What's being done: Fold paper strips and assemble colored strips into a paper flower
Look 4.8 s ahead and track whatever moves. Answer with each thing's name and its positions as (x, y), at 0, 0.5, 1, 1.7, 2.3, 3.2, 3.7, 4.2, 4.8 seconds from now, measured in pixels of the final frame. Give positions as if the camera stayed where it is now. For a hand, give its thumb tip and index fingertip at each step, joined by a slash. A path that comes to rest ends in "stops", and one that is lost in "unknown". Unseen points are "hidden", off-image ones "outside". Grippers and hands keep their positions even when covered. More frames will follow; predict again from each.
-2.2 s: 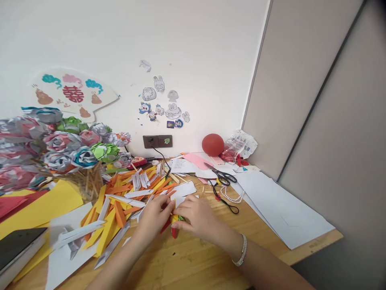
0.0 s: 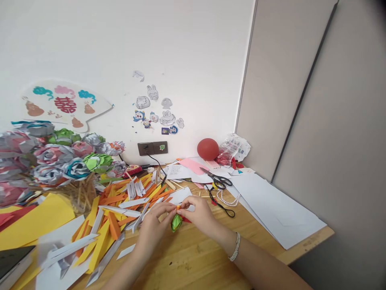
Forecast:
multicolored paper flower: (177, 220) (180, 229) (181, 230) (182, 233) (179, 230) (180, 230) (179, 232) (178, 233) (175, 231)
left hand: (176, 210)/(177, 210) (180, 216)/(176, 221) (180, 218)/(175, 223) (179, 224)/(176, 228) (178, 214)/(173, 222) (176, 221)/(175, 229) (176, 223)/(174, 232) (178, 221)/(176, 230) (179, 216)/(173, 221)
right hand: (177, 211)/(180, 211) (177, 219)/(184, 217) (178, 221)/(183, 218) (182, 222)/(181, 223) (178, 221)/(178, 226) (180, 218)/(178, 221) (181, 222)/(179, 224) (180, 222)/(178, 226) (175, 224)/(173, 230)

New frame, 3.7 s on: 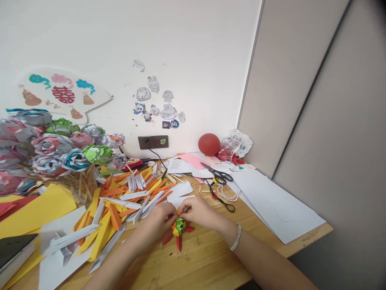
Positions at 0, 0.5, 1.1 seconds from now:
left hand: (176, 216)/(174, 225) (178, 215)/(175, 223) (179, 209)/(173, 214)
right hand: (181, 216)/(179, 217) (180, 215)/(178, 219) (175, 217)/(173, 223)

